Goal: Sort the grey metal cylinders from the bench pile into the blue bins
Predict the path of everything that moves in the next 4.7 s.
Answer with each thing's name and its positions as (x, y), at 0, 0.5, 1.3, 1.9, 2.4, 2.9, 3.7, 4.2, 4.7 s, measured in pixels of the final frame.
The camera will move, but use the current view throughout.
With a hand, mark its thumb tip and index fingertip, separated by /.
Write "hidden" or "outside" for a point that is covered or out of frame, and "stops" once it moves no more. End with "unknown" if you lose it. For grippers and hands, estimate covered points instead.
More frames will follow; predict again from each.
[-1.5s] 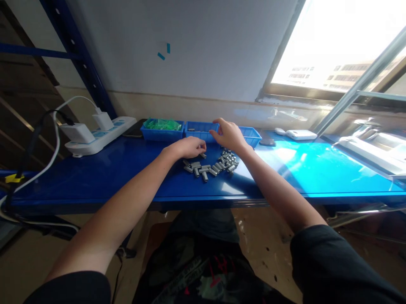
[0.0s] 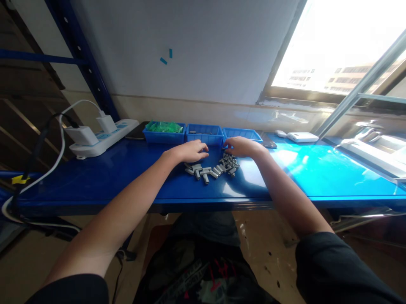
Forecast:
grey metal cylinder: (225, 148) (218, 136) hidden hidden hidden hidden hidden hidden hidden
small metal screw: hidden hidden hidden hidden (212, 148) (245, 115) hidden hidden hidden
grey metal cylinder: hidden hidden hidden hidden hidden hidden (207, 152) (221, 129) hidden
left hand: (209, 155)/(207, 153) (209, 157)/(208, 154) (206, 153)/(206, 154) (210, 149)/(212, 147) (207, 151)/(205, 151) (215, 157)/(216, 156) (205, 152)/(206, 153) (214, 146)/(209, 143) (209, 147)/(207, 145)
right hand: (226, 150)/(222, 149) (220, 137)/(219, 135) (217, 159)/(214, 161) (240, 124)/(239, 124) (213, 149)/(215, 146) (240, 119)/(240, 117) (209, 153)/(210, 153) (223, 129)/(221, 129) (215, 135)/(217, 140)

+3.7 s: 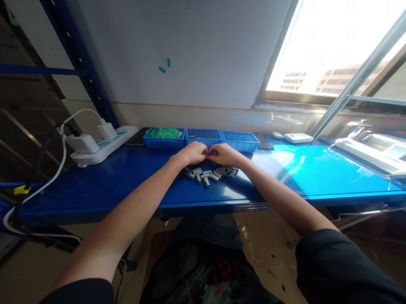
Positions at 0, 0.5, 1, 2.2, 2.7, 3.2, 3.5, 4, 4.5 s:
grey metal cylinder: (207, 155) (219, 134) hidden hidden hidden hidden hidden hidden hidden
grey metal cylinder: hidden hidden hidden hidden hidden hidden hidden (214, 147) (218, 140)
left hand: (205, 156)/(206, 156) (214, 150)/(209, 147) (209, 151)/(207, 149) (205, 159)/(205, 159) (217, 159)/(223, 159) (215, 164)/(214, 165) (216, 164)/(218, 162) (217, 150)/(212, 153) (221, 146)/(218, 151)
right hand: (209, 157)/(210, 156) (222, 134)/(220, 133) (215, 139)/(217, 143) (217, 163)/(215, 161) (238, 130)/(240, 125) (219, 153)/(216, 153) (222, 162)/(220, 160) (216, 150)/(213, 146) (222, 138)/(220, 137)

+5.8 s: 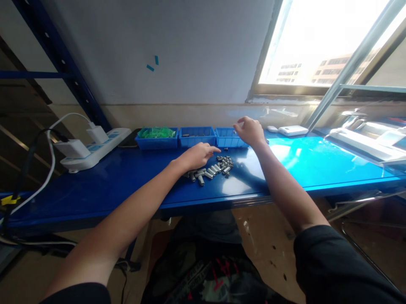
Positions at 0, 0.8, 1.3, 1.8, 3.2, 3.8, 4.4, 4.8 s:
pile of grey metal cylinders and screws: (209, 171) (209, 171) (209, 171) (209, 171) (205, 159) (199, 160) stops
left hand: (213, 155)/(219, 152) (204, 148)/(205, 147) (221, 165)/(219, 165) (204, 132)/(196, 131) (209, 166)/(210, 152) (207, 176)/(210, 153) (195, 152)/(198, 151) (196, 156)/(198, 158)
right hand: (234, 125)/(236, 123) (207, 151)/(207, 148) (221, 133)/(223, 126) (203, 140)/(201, 136) (209, 169)/(208, 145) (192, 156)/(192, 145) (203, 155)/(199, 153) (206, 156)/(200, 157)

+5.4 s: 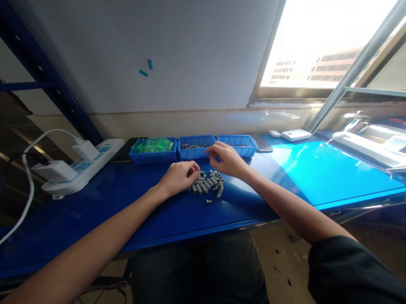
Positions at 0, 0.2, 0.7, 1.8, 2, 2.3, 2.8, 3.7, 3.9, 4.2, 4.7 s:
left hand: (199, 174)/(199, 173) (200, 172)/(198, 173) (205, 160)/(203, 164) (209, 181)/(205, 182) (201, 169)/(202, 170) (198, 173)/(199, 172) (194, 174)/(196, 172) (200, 174)/(200, 176) (200, 167)/(197, 164) (203, 163)/(197, 156) (202, 172)/(202, 173)
right hand: (214, 157)/(208, 155) (234, 133)/(232, 124) (199, 167)/(198, 164) (220, 145)/(222, 139) (217, 149)/(218, 143) (205, 169)/(203, 162) (202, 173)/(199, 167) (227, 145)/(229, 141) (204, 164)/(202, 158) (202, 164)/(203, 165) (230, 144)/(230, 142)

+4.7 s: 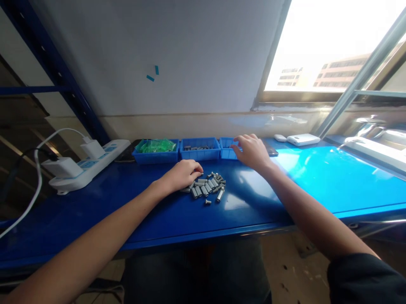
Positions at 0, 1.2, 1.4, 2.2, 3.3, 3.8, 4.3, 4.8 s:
left hand: (202, 173)/(202, 174) (203, 174)/(203, 176) (200, 172)/(206, 175) (195, 174)/(194, 177) (197, 171)/(198, 170) (198, 166)/(195, 166) (195, 157)/(197, 153) (191, 187)/(192, 180)
right hand: (232, 145)/(232, 143) (210, 175)/(208, 174) (210, 175)/(206, 170) (239, 141)/(240, 137) (209, 161)/(207, 162) (225, 147)/(226, 143) (204, 174)/(210, 173) (219, 128)/(215, 124)

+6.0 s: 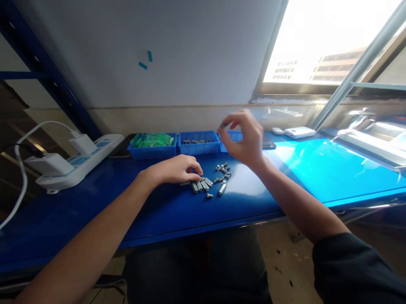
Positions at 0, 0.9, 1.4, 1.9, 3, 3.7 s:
left hand: (202, 178)/(201, 177) (195, 157)/(193, 158) (207, 178)/(206, 178) (192, 142)/(192, 134) (193, 140)/(189, 137) (211, 170)/(212, 169)
right hand: (225, 130)/(222, 126) (209, 177)/(206, 172) (214, 135)/(218, 130) (195, 181)/(193, 180) (212, 153)/(210, 149) (239, 128)/(240, 124)

